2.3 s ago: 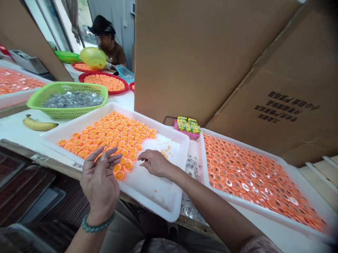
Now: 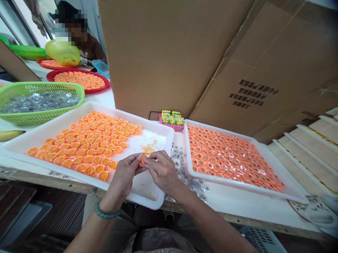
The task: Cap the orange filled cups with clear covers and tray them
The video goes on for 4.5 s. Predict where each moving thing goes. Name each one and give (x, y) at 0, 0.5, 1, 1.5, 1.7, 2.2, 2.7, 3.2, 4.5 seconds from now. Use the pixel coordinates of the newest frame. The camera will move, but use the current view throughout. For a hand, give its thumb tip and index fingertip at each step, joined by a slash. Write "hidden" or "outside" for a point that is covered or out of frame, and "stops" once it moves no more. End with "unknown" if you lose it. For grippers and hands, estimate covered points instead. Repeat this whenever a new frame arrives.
orange filled cup: (144, 159) (145, 159) (145, 160) (146, 160) (146, 161) (146, 163) (149, 163) (148, 165) (213, 169)
clear plastic cover: hidden hidden hidden hidden (176, 174) (157, 164) (151, 161) (149, 163) (214, 168)
left hand: (145, 155)/(147, 155) (145, 155)/(146, 155) (149, 158)/(146, 157) (149, 157)/(147, 157) (149, 158)/(148, 158) (151, 159)/(152, 159) (148, 159)/(154, 158) (156, 168)/(157, 160) (154, 163)/(151, 158)
right hand: (149, 164)/(143, 161) (156, 166)/(155, 165) (173, 188)/(171, 184) (177, 183)/(173, 181) (179, 176)/(179, 172) (162, 168)/(162, 161) (154, 162)/(154, 160) (152, 163)/(149, 163) (211, 169)/(214, 174)

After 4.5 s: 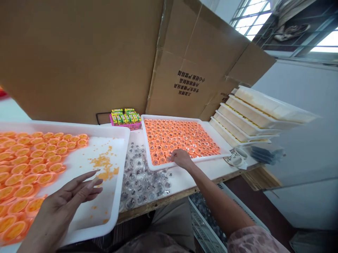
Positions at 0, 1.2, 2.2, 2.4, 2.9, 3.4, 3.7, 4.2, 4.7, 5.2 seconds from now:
orange filled cup: (82, 143) (84, 145) (88, 185) (89, 187) (85, 182) (84, 182) (86, 182) stops
clear plastic cover: hidden hidden hidden hidden hidden hidden hidden hidden (131, 170) (119, 166)
left hand: (95, 180)/(97, 173) (79, 182)/(90, 186) (84, 183)/(94, 176) (88, 184)/(97, 174) (90, 185)/(92, 173) (96, 185)/(90, 175) (94, 184)/(91, 173) (94, 183)/(91, 172) (93, 181)/(89, 174) (94, 183)/(93, 173)
right hand: (170, 157)/(173, 160) (85, 149)/(84, 148) (91, 191)/(80, 171) (90, 194)/(83, 169) (139, 179)/(133, 179) (136, 186)/(131, 182) (136, 184)/(135, 186) (137, 183)/(136, 184) (134, 172)/(131, 175) (116, 173)/(117, 161)

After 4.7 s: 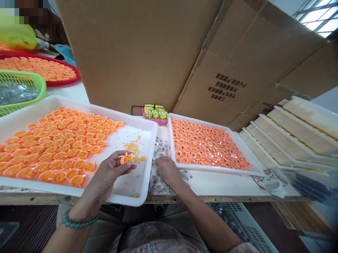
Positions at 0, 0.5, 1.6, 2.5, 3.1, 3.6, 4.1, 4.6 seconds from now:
orange filled cup: (126, 160) (127, 160) (127, 161) (126, 162) (128, 162) (133, 165) (136, 165) (131, 163)
clear plastic cover: (155, 162) (151, 155) (139, 159) (129, 158) (129, 161) (134, 164) (137, 164) (132, 163)
left hand: (133, 161)/(128, 155) (135, 163)/(130, 155) (134, 164)/(130, 155) (131, 165)/(131, 153) (132, 167)/(135, 154) (139, 170)/(141, 160) (139, 173)/(145, 159) (137, 165)/(141, 156)
right hand: (158, 164)/(154, 166) (150, 159)/(150, 150) (140, 160)/(142, 154) (129, 156)/(133, 159) (128, 166)/(126, 156) (130, 171)/(132, 161) (137, 169)/(135, 160) (136, 169)/(130, 159)

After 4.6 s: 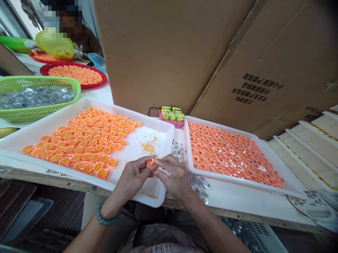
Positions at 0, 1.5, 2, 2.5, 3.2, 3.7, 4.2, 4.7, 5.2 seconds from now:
orange filled cup: (152, 164) (159, 169) (227, 165) (221, 169) hidden hidden hidden hidden hidden
clear plastic cover: (153, 163) (159, 168) (227, 164) (221, 168) hidden hidden hidden hidden hidden
orange filled cup: (112, 162) (112, 162) (112, 162) (112, 162) (111, 162) (134, 150) (143, 158) stops
left hand: (158, 166)/(160, 157) (163, 172)/(155, 152) unknown
right hand: (156, 170)/(151, 160) (159, 170)/(157, 166) (224, 162)/(227, 167) (221, 167)/(224, 174) (110, 169)/(107, 160) (135, 154)/(131, 149) (157, 156)/(154, 150) (181, 181)/(177, 184) (173, 168)/(172, 170)

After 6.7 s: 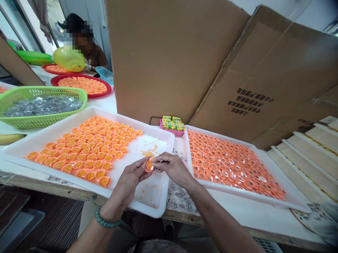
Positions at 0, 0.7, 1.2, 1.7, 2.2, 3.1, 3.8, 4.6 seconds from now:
orange filled cup: (149, 165) (151, 168) (169, 179) (232, 181) (228, 177) hidden hidden hidden
clear plastic cover: (151, 162) (151, 166) (169, 178) (232, 180) (228, 176) hidden hidden hidden
left hand: (150, 163)/(152, 158) (154, 168)/(154, 161) (166, 179)/(158, 161) unknown
right hand: (155, 165)/(152, 163) (151, 167)/(154, 161) (172, 181)/(171, 172) (229, 177)/(235, 180) (225, 171)/(224, 175) (130, 153)/(125, 150) (123, 159)/(127, 156) (157, 165)/(148, 160)

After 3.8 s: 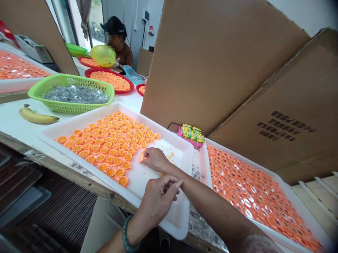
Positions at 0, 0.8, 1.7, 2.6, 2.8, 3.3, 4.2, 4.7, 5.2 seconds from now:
orange filled cup: (145, 155) (149, 156) (161, 170) (168, 168) (166, 171) (161, 168) (161, 170) (160, 170) (163, 171)
left hand: (182, 182)/(182, 188) (146, 162)/(145, 161) (158, 174)/(158, 173) (167, 175)/(168, 163) (169, 178)/(168, 167) (168, 176)/(164, 161) (167, 177)/(168, 168) (168, 175)/(165, 166) (172, 177)/(165, 167)
right hand: (141, 161)/(145, 158) (173, 175)/(165, 167) (164, 176)/(159, 173) (163, 175)/(158, 173) (163, 174)/(160, 176) (161, 180)/(158, 178) (166, 166)/(161, 167) (165, 165)/(164, 166) (170, 162)/(168, 162)

